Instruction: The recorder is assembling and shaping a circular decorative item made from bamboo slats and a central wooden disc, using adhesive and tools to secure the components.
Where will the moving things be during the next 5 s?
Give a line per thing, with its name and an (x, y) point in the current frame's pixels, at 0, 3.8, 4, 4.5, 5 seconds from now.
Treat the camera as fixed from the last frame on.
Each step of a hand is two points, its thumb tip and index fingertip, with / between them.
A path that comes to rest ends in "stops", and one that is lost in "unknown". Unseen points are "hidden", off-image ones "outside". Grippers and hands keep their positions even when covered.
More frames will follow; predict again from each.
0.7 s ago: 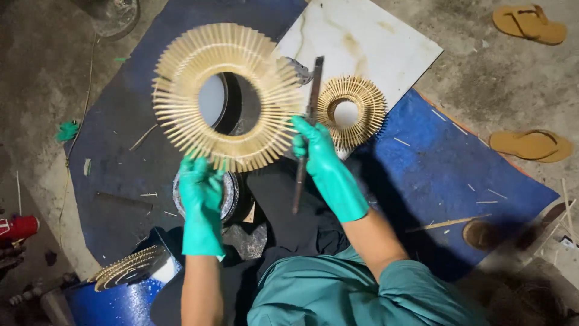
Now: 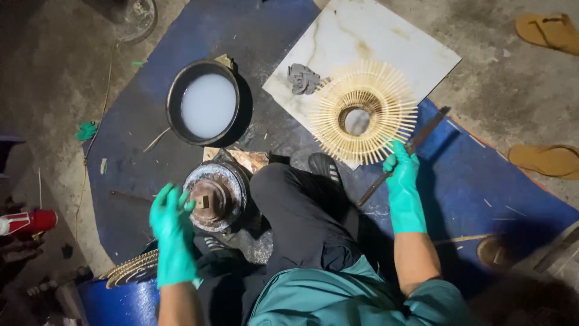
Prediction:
bamboo slat ring: (365, 112) hidden hidden (336, 79) (336, 79)
bamboo slat ring: hidden (121, 309) (85, 283) (127, 146) (166, 127)
long flat metal bar: (404, 157) hidden hidden (254, 130) (251, 112)
left hand: (174, 191)/(171, 184) outside (98, 320)/(93, 320) (121, 196)/(113, 189) (138, 171)/(134, 165)
right hand: (396, 143)/(398, 147) (243, 54)/(243, 60) (243, 68)/(241, 73) (219, 95)/(219, 102) (226, 90)/(229, 100)

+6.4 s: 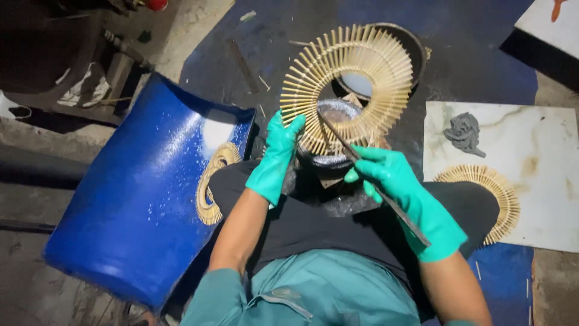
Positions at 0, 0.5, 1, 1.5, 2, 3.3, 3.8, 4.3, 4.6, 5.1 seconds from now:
bamboo slat ring: (346, 91) (340, 99) (338, 94) (338, 150) (337, 157) (331, 154) (332, 158) (330, 155) (330, 155) (329, 161)
long flat metal bar: (373, 178) (373, 173) (376, 182) (389, 180) (385, 164) (379, 158) (376, 156) (373, 149) (373, 152) (375, 170)
left hand: (302, 120)/(299, 109) (303, 124)/(295, 112) (297, 120)/(291, 110) (316, 182)/(326, 166) (306, 173)/(299, 164) (309, 167)/(300, 148) (338, 178)/(339, 149) (340, 176)/(338, 148) (341, 173)/(337, 148) (330, 174)/(328, 148)
right hand: (363, 163)/(353, 148) (364, 156)/(358, 142) (364, 165)/(354, 149) (379, 155)/(378, 157) (368, 163)/(371, 162) (361, 154)/(368, 157) (362, 156)/(379, 155) (360, 155)/(377, 154) (361, 152)/(373, 152) (361, 162)/(373, 165)

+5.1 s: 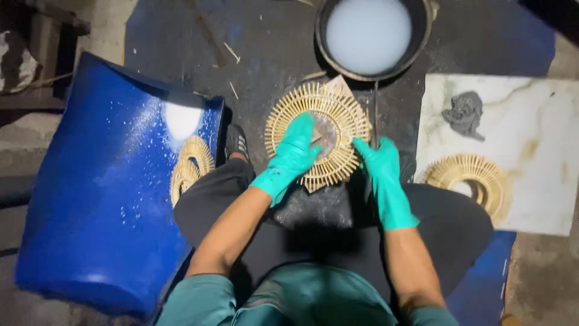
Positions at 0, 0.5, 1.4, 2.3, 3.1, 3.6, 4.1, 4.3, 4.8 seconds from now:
bamboo slat ring: (318, 134) (320, 129) (318, 125) (312, 127) (307, 123) (305, 117) (307, 116) (308, 113) (310, 118)
long flat metal bar: (374, 143) (375, 141) (379, 202) (378, 195) (364, 183) (372, 197) (372, 191) (364, 180) (362, 186)
round mold with wooden center disc: (315, 136) (315, 136) (315, 126) (312, 125) (316, 123) (314, 117) (318, 116) (320, 113) (318, 119)
left hand: (320, 150)/(316, 117) (319, 150)/(310, 117) (321, 149)/(310, 113) (310, 148)/(312, 110) (307, 141)/(315, 108) (299, 139)/(312, 106) (306, 137)/(312, 102) (308, 138)/(317, 105) (313, 132)/(320, 103)
right hand: (357, 136)/(371, 135) (350, 137)/(372, 131) (380, 180)/(378, 167) (381, 174)/(378, 163) (370, 161)/(359, 158) (378, 171)/(368, 166) (374, 169)/(364, 169) (370, 168)/(363, 159) (367, 161)/(359, 158)

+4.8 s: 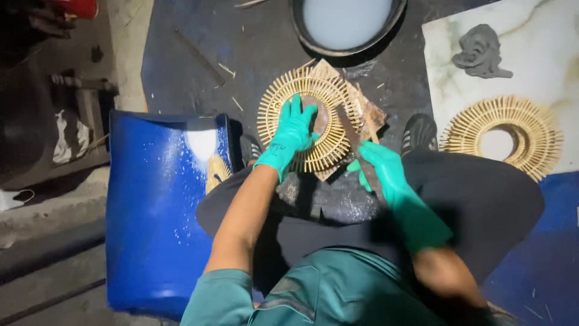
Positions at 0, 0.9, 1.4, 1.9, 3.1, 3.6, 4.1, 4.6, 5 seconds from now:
long flat metal bar: (368, 172) (380, 166) (377, 169) (386, 177) (381, 163) (377, 174) (377, 168) (373, 166) (378, 170)
round mold with wooden center disc: (307, 119) (308, 113) (310, 118) (312, 120) (313, 120) (315, 127) (314, 120) (309, 120) (306, 116)
left hand: (316, 131)/(315, 102) (314, 136)/(305, 100) (315, 135)/(310, 102) (317, 136)/(309, 103) (324, 142)/(312, 109) (319, 143)/(313, 110) (321, 142)/(319, 111) (320, 139)/(305, 105) (318, 140)/(303, 105)
right hand: (366, 146)/(359, 144) (376, 147)/(368, 144) (373, 145)/(365, 146) (385, 148)/(375, 155) (377, 148)/(372, 142) (366, 150)/(361, 151) (368, 150)/(363, 155) (364, 144)/(358, 142) (375, 151)/(369, 148)

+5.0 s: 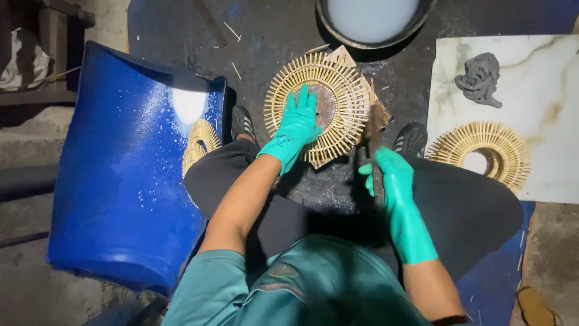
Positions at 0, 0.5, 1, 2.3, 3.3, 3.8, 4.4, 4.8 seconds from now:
long flat metal bar: (377, 174) (369, 167) (368, 165) (374, 169) (368, 184) (373, 183) (376, 180) (378, 182)
left hand: (319, 134)/(312, 96) (321, 130)/(315, 93) (320, 130)/(326, 98) (322, 128)/(314, 92) (324, 125)/(322, 95) (324, 129)/(323, 96) (323, 128)/(323, 99) (325, 127)/(327, 96)
right hand: (380, 155)/(373, 151) (369, 143)/(361, 141) (366, 141)/(358, 141) (375, 146)/(366, 145) (374, 162)/(360, 163) (378, 161)/(366, 165) (383, 160)/(371, 160) (382, 158)/(370, 163)

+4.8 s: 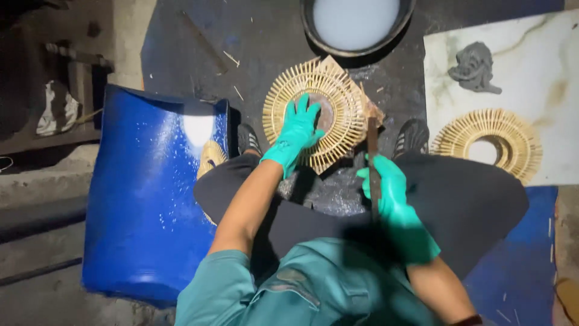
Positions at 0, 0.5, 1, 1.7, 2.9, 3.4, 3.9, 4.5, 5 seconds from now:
long flat metal bar: (375, 186) (374, 186) (377, 187) (374, 181) (369, 192) (370, 184) (369, 177) stops
right hand: (375, 162)/(365, 168) (375, 163)/(366, 166) (378, 157)/(372, 157) (369, 157)/(364, 157) (369, 162)/(366, 157) (365, 160)/(363, 156) (365, 152)/(363, 146) (369, 154)/(364, 149) (372, 152)/(366, 148)

